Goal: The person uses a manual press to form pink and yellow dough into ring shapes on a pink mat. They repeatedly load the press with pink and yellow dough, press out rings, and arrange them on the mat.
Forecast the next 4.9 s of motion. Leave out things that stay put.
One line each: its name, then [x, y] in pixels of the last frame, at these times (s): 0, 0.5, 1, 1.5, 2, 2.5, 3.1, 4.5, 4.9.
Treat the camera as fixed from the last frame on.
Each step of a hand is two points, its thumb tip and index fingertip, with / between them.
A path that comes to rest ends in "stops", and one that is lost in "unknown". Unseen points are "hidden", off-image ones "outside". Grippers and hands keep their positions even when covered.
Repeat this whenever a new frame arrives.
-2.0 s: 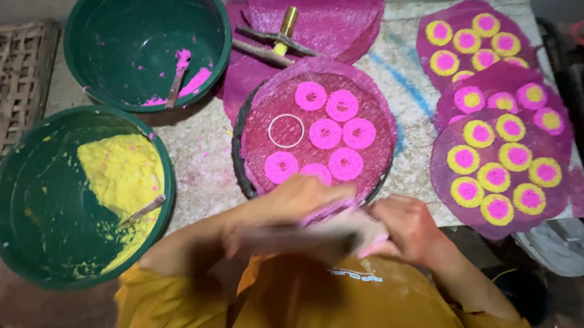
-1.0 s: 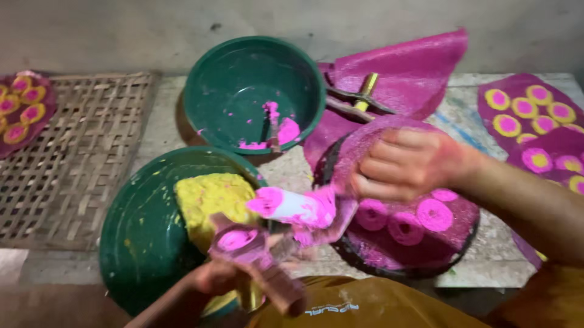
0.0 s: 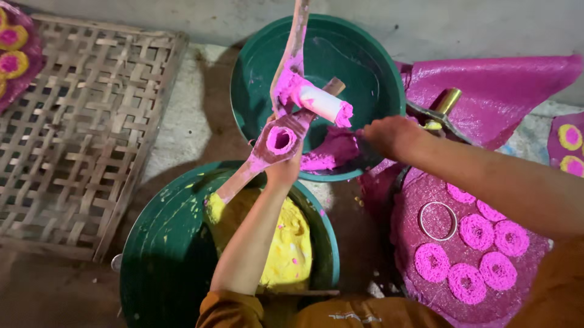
wooden hand press with pink dough: [285, 118] [292, 118] [277, 114] [346, 215] [360, 249] [373, 270] [367, 270] [289, 134] [324, 156]
wooden spatula with pink dough: [351, 135] [340, 153] [361, 154] [442, 172] [431, 222] [432, 237] [360, 216] [378, 118] [373, 121]
left hand: [303, 135]/[290, 120] [306, 134]/[294, 117] [296, 133]/[285, 118] [360, 240]/[351, 207] [375, 273]/[363, 239] [392, 284]/[382, 252] [368, 289]/[367, 263] [295, 176]/[292, 162] [318, 203]/[322, 182]
right hand: [374, 140]/[374, 142] [368, 172]/[363, 169] [409, 180]/[391, 168] [416, 249]/[405, 235] [437, 319]/[425, 304] outside outside [449, 197]/[443, 167] [437, 177]/[433, 148]

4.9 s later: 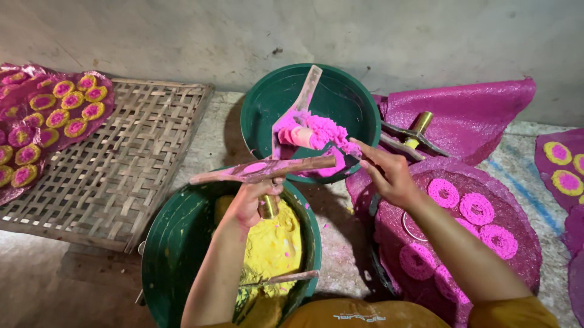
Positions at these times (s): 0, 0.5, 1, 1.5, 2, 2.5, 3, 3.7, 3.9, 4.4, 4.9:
wooden hand press with pink dough: [278, 153] [243, 146] [404, 223] outside [529, 292] [577, 294] outside [515, 272] [487, 255] [472, 254] [461, 246]
wooden spatula with pink dough: [345, 144] [316, 161] [337, 158] stops
thin white ring mold: [416, 225] [416, 225] [416, 225] [416, 225] [416, 225] [416, 225] [437, 261] [446, 268] stops
round black tray lined with pink mesh: [458, 237] [458, 237] [458, 237] [458, 237] [458, 237] [449, 257] stops
left hand: [274, 189]/[278, 173] [255, 172]/[259, 161] [379, 259]/[392, 249] outside [449, 254]/[444, 219] [394, 275]/[378, 248] [441, 285]/[434, 237] [438, 221]/[450, 210] [413, 210]/[422, 202] [401, 210]/[408, 207] [389, 194]/[403, 196]
right hand: [362, 163]/[354, 141] [346, 175]/[337, 158] [477, 205]/[453, 154] outside outside/[527, 324] outside/[563, 314] outside/[571, 319] [561, 292]/[525, 319] [528, 271]/[512, 307] [508, 273]/[514, 309] [489, 267]/[494, 291]

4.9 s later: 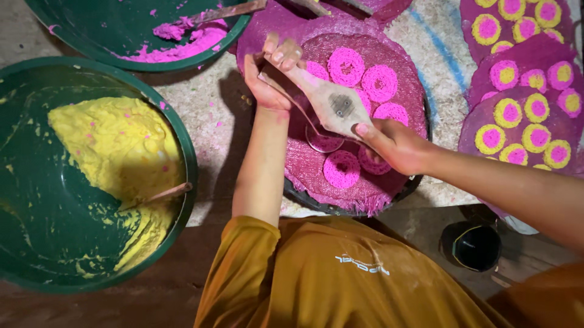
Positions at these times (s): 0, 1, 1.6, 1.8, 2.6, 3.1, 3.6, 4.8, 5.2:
wooden hand press with pink dough: [334, 109] [459, 127] [476, 144] [470, 140] [324, 105] [308, 105] [294, 102] [360, 81] [404, 90]
thin white ring mold: [325, 135] [332, 136] [303, 119] [297, 121] [288, 127] [288, 127] [288, 127] [296, 125] [304, 124]
left hand: [246, 57]/[266, 56] [320, 158]/[322, 121] [305, 145]/[283, 87] [298, 145]/[284, 89] [215, 64]/[248, 71] [209, 74]/[230, 85] [189, 62]/[212, 75] [304, 146]/[274, 98] [311, 143]/[278, 99]
right hand: [360, 127]/[368, 150] [512, 177]/[455, 151] [522, 189]/[465, 168] [515, 189]/[459, 164] [354, 111]/[363, 147] [328, 113]/[353, 136] [315, 112]/[318, 116] [402, 117]/[371, 126] [444, 134]/[406, 135]

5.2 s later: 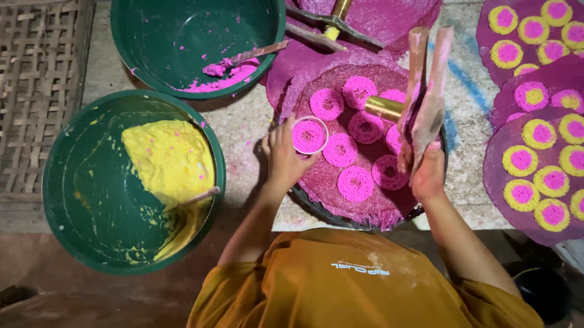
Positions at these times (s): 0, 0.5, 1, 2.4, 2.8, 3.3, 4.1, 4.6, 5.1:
wooden hand press with pink dough: [418, 111] [455, 74] [444, 76] stops
wooden hand press with yellow dough: [331, 32] [331, 32] [338, 23] [301, 118] [306, 125] [334, 125] [365, 154] [364, 156] [399, 146]
thin white ring mold: [309, 135] [266, 181] [271, 190] hidden hidden [259, 190] stops
left hand: [319, 154]/[290, 114] [278, 194]/[245, 163] [284, 202]/[249, 177] [230, 79]/[246, 87] [223, 79]/[245, 86] [273, 84]/[286, 92] [298, 99]/[317, 113] [296, 91]/[319, 106] [345, 88]/[358, 103]
right hand: [439, 147]/[407, 149] [455, 95]/[480, 93] [370, 28]/[368, 20] [324, 124]/[336, 146] [330, 127]/[339, 147] [357, 135]/[364, 154] [389, 166]/[397, 185] [392, 164]/[394, 188] [424, 158]/[426, 174]

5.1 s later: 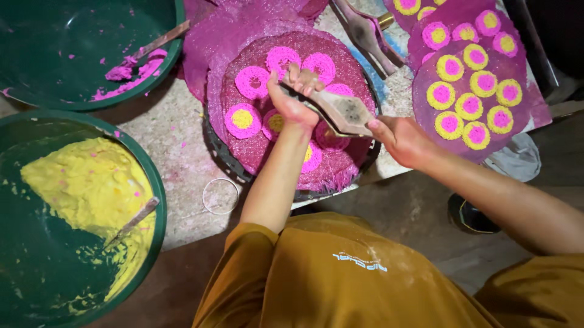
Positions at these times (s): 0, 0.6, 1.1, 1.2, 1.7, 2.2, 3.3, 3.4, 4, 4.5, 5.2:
wooden hand press with yellow dough: [345, 115] [243, 125] outside outside outside outside outside outside outside outside outside
wooden spatula with yellow dough: [132, 223] [132, 223] [132, 223] [132, 223] [122, 233] [111, 242] [153, 248] [150, 246] [97, 243] [58, 246] outside
left hand: [274, 70]/[292, 82] [178, 136]/[194, 82] outside outside outside outside [34, 316]/outside [33, 319]/outside outside [22, 302]/outside outside
right hand: [371, 120]/[376, 134] [311, 151]/[303, 123] outside outside outside [106, 243]/[96, 240] [157, 240]/[143, 244] [147, 250]/[132, 248] [96, 242]/[104, 233] [80, 218]/[41, 229] [40, 280]/outside

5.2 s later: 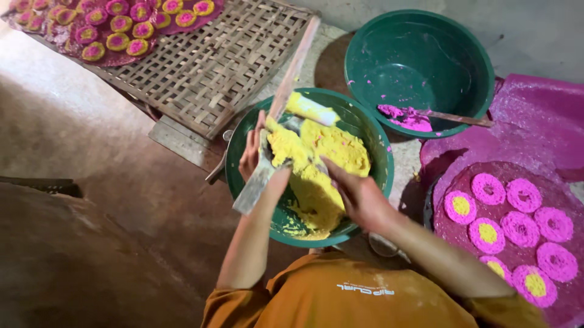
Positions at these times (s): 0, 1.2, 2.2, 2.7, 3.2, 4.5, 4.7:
wooden hand press with yellow dough: [278, 137] [285, 159] [270, 125] [245, 103] [495, 253] outside outside
wooden spatula with yellow dough: [310, 162] [332, 172] [310, 176] [300, 200] [287, 200] stops
round black tray lined with pink mesh: [507, 239] [507, 239] [507, 239] [507, 239] [507, 239] [498, 251] [473, 241]
left hand: [287, 147]/[269, 120] [290, 173]/[291, 152] [282, 138]/[258, 107] [260, 129]/[257, 110] [433, 268]/[439, 242] [435, 263]/[420, 228] [418, 193]/[432, 177]
right hand: [336, 185]/[321, 154] [376, 181]/[369, 174] [337, 184]/[326, 162] [334, 214]/[318, 187] outside outside outside

